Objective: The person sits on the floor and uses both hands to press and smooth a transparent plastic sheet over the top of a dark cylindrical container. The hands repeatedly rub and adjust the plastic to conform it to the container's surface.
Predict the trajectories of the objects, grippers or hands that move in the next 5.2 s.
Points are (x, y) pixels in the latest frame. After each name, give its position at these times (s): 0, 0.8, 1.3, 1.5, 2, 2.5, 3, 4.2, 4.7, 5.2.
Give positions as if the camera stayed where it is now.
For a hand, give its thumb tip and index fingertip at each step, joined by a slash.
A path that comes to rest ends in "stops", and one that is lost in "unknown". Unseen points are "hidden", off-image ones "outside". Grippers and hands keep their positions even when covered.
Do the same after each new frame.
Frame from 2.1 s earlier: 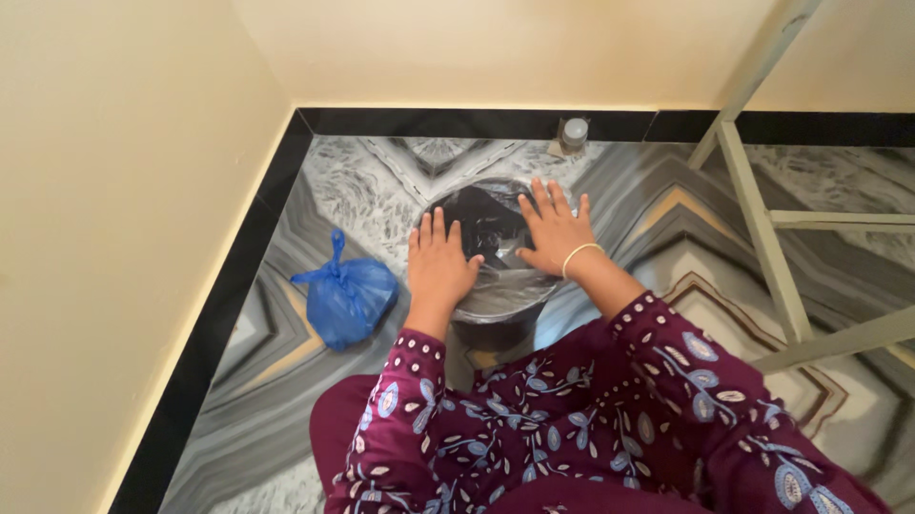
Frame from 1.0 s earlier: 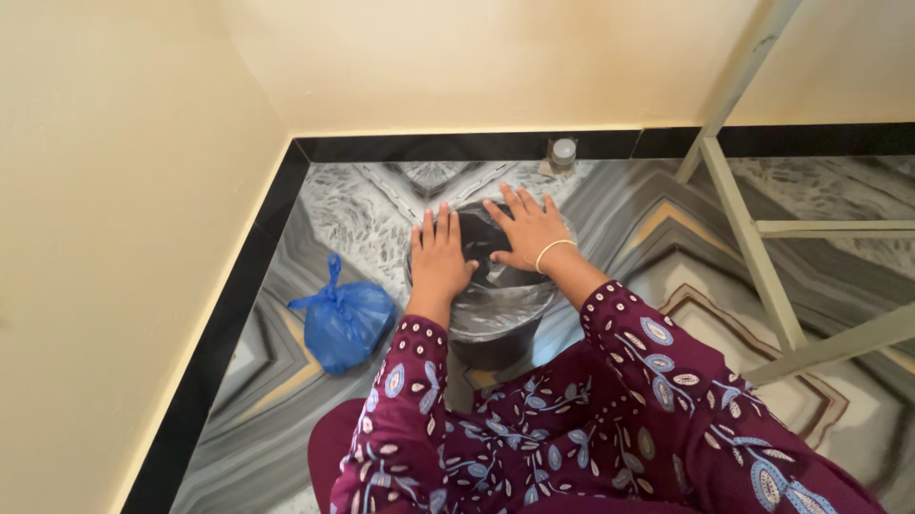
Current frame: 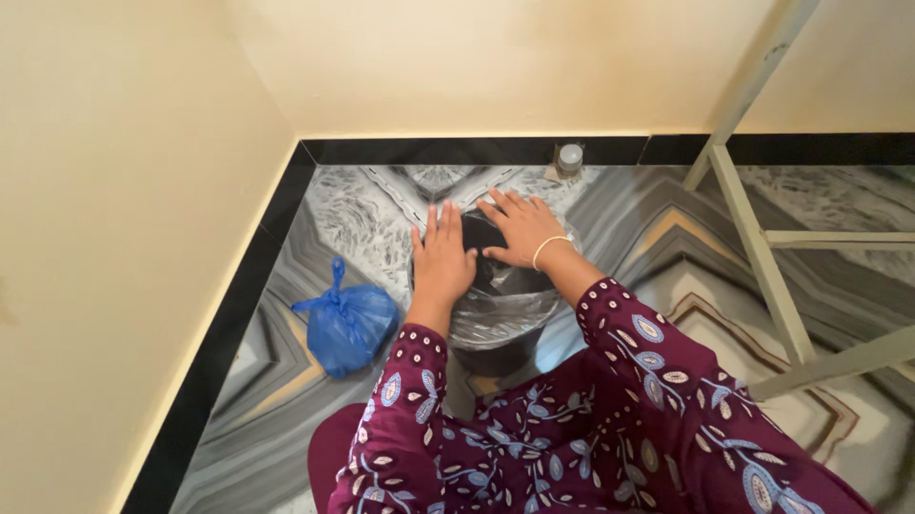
left hand: (474, 253)/(453, 205) (476, 283)/(436, 240) (478, 282)/(439, 240) (479, 280)/(437, 240) (498, 305)/(457, 261) (496, 303)/(460, 261) (479, 266)/(439, 227) (470, 272)/(432, 232) (465, 259)/(427, 216) (469, 258)/(427, 217)
right hand: (488, 255)/(481, 201) (500, 220)/(502, 176) (502, 289)/(529, 226) (502, 289)/(528, 226) (503, 280)/(527, 223) (506, 310)/(512, 262) (506, 315)/(513, 267) (511, 270)/(524, 212) (510, 272)/(522, 212) (505, 244)/(521, 192)

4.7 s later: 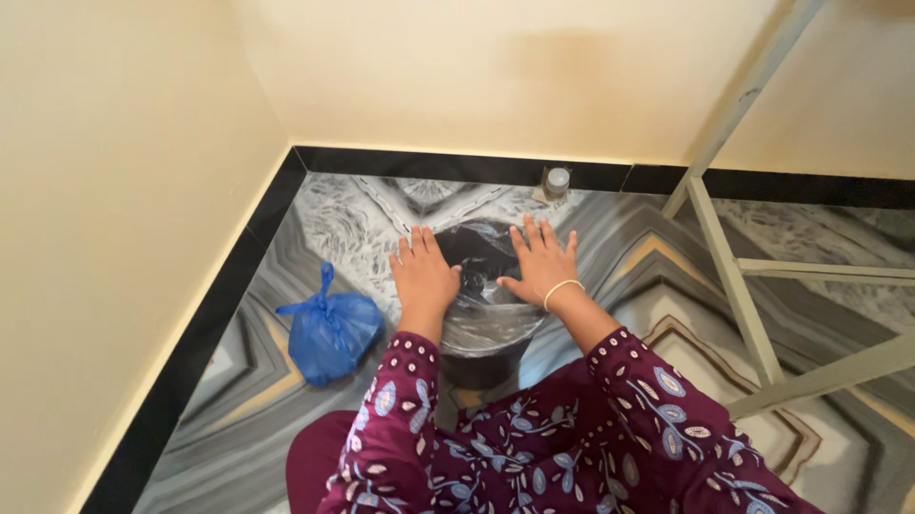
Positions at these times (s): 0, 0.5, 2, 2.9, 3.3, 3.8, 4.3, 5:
left hand: (458, 269)/(422, 226) (462, 268)/(422, 227) (473, 262)/(458, 217) (479, 256)/(469, 211) (477, 254)/(469, 211) (479, 260)/(467, 213) (444, 272)/(410, 240) (444, 273)/(411, 239)
right hand: (501, 284)/(515, 227) (497, 256)/(514, 207) (482, 264)/(479, 206) (485, 274)/(480, 215) (493, 256)/(507, 203) (504, 276)/(513, 218) (505, 273)/(523, 216) (500, 295)/(524, 236)

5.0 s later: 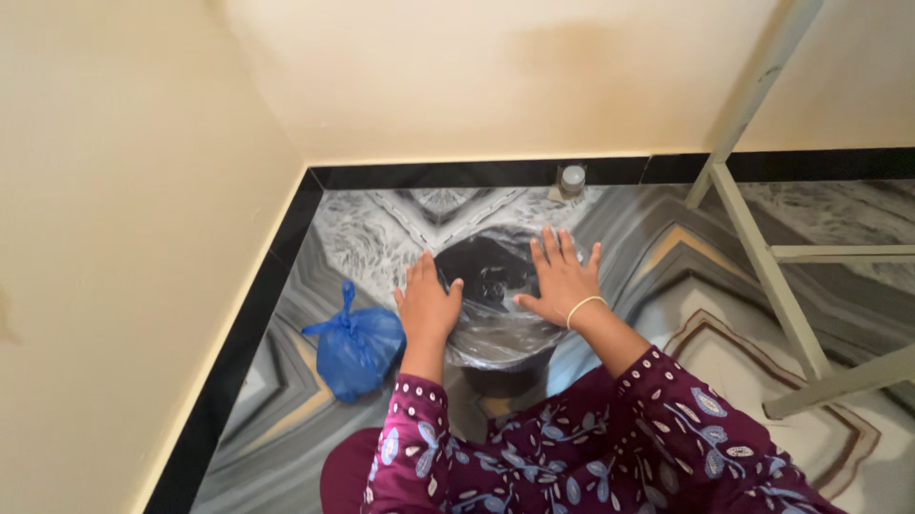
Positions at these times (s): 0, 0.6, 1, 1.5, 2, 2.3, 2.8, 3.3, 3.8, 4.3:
left hand: (459, 283)/(423, 251) (503, 306)/(464, 266) (505, 312)/(468, 270) (504, 312)/(468, 271) (504, 322)/(480, 282) (505, 324)/(481, 283) (500, 326)/(481, 280) (473, 294)/(448, 255) stops
right hand: (517, 301)/(537, 239) (518, 302)/(537, 240) (516, 307)/(534, 248) (512, 318)/(522, 269) (512, 320)/(523, 268) (518, 324)/(518, 274) (519, 330)/(508, 287) (515, 335)/(509, 288) (486, 292)/(472, 242) (472, 293)/(447, 240)

